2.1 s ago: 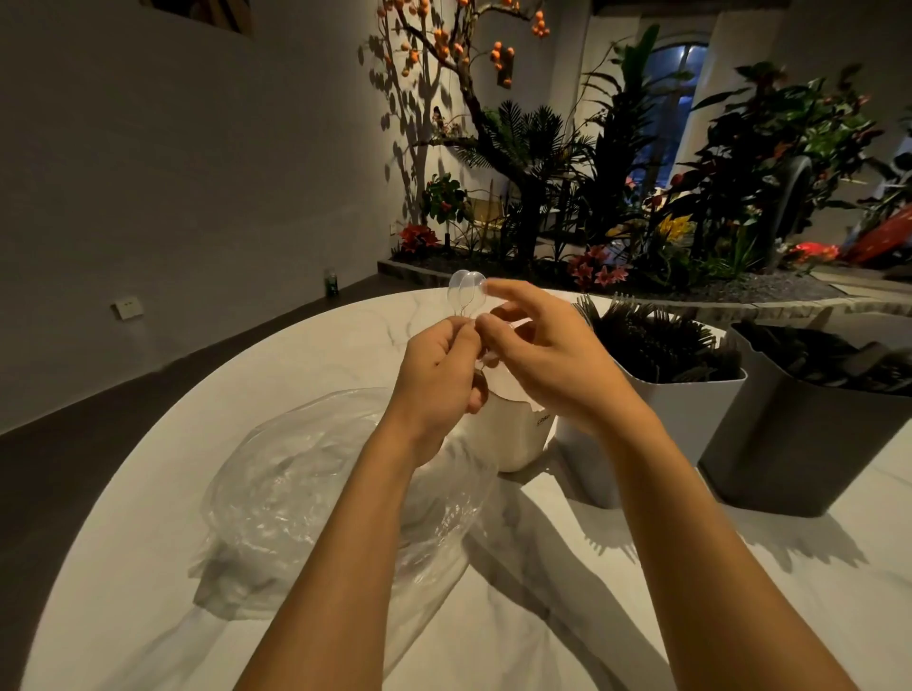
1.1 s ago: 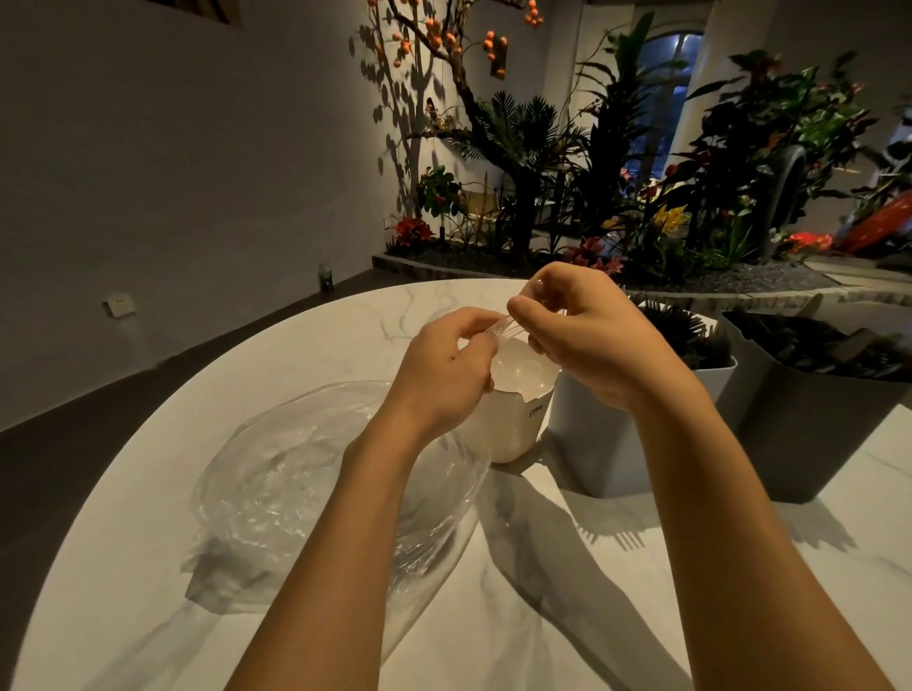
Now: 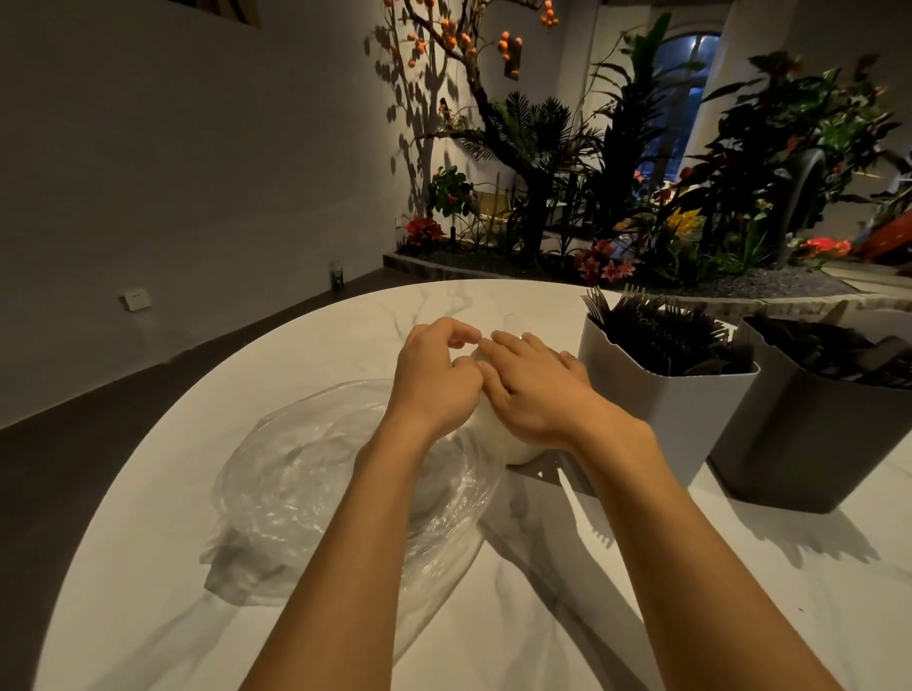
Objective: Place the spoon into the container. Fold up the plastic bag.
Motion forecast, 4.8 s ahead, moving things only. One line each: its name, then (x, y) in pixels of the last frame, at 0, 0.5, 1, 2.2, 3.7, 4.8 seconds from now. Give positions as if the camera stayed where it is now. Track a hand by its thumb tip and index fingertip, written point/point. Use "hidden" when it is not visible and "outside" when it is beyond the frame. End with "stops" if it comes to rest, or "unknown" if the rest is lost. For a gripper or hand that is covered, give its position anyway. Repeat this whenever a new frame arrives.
clear plastic bag: (335, 492) (369, 532) (395, 562) (586, 583) (637, 670) (628, 658)
left hand: (467, 361)/(482, 332) (309, 337)/(307, 316) (283, 512)/(281, 521) (371, 499)/(346, 565) (576, 677)/(599, 663) (458, 514)/(473, 533)
right hand: (480, 360)/(478, 344) (427, 408)/(434, 381) (495, 474)/(561, 430) (785, 506)/(795, 510) (749, 642)/(709, 642) (861, 628)/outside

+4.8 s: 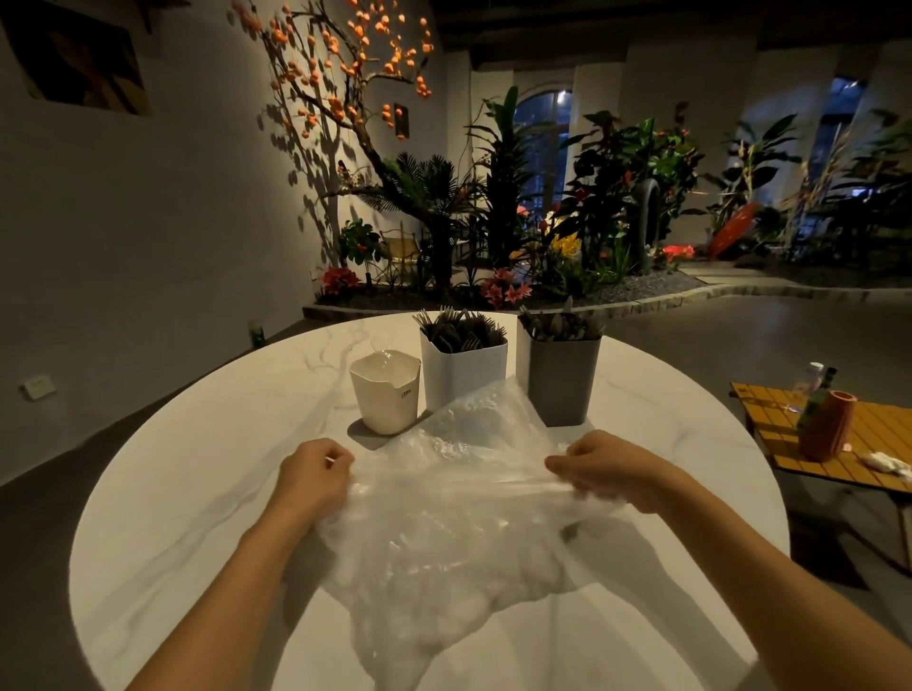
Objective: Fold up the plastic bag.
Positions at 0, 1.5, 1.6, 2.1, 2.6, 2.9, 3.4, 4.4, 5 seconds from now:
clear plastic bag: (456, 520) (429, 559) (439, 571) (481, 539) (446, 500) (452, 497) (448, 534) (450, 542) (482, 563)
left hand: (345, 459)/(354, 467) (384, 500)/(359, 451) (392, 506)/(378, 446) (367, 459)/(311, 394) (396, 463)/(394, 464) (375, 470)/(374, 458) (345, 494)/(352, 480) (423, 508)/(403, 468) (420, 500)/(371, 419)
right hand: (543, 457)/(558, 488) (451, 497)/(478, 458) (451, 492)/(474, 435) (497, 461)/(504, 471) (493, 431)/(493, 454) (517, 444)/(499, 442) (549, 465)/(527, 458) (430, 505)/(437, 461) (471, 504)/(476, 484)

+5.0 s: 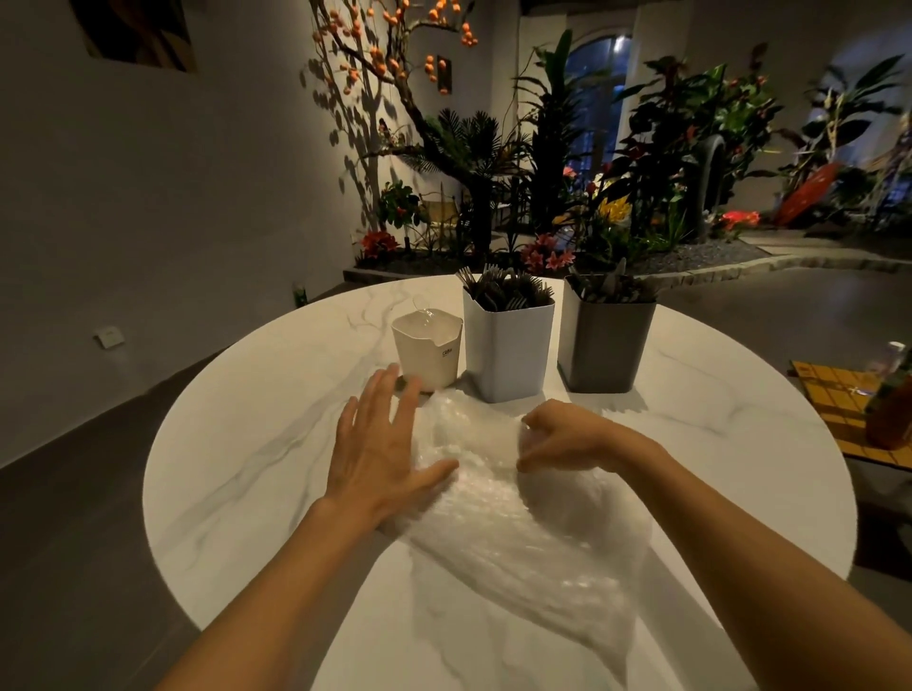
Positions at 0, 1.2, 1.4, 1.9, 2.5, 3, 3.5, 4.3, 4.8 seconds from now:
clear plastic bag: (520, 520) (494, 510) (501, 492) (473, 515) (491, 543) (499, 540) (626, 458) outside outside
left hand: (460, 455)/(414, 374) (428, 458)/(452, 452) (421, 440)/(443, 390) (469, 458)/(466, 430) (460, 494)/(458, 445) (457, 479)/(414, 430) (568, 415)/(560, 430) outside outside
right hand: (511, 463)/(516, 445) (570, 460)/(527, 453) (578, 416)/(525, 397) (462, 488)/(461, 447) (461, 494)/(466, 447) (492, 490)/(509, 471) (688, 455)/(679, 459) outside outside

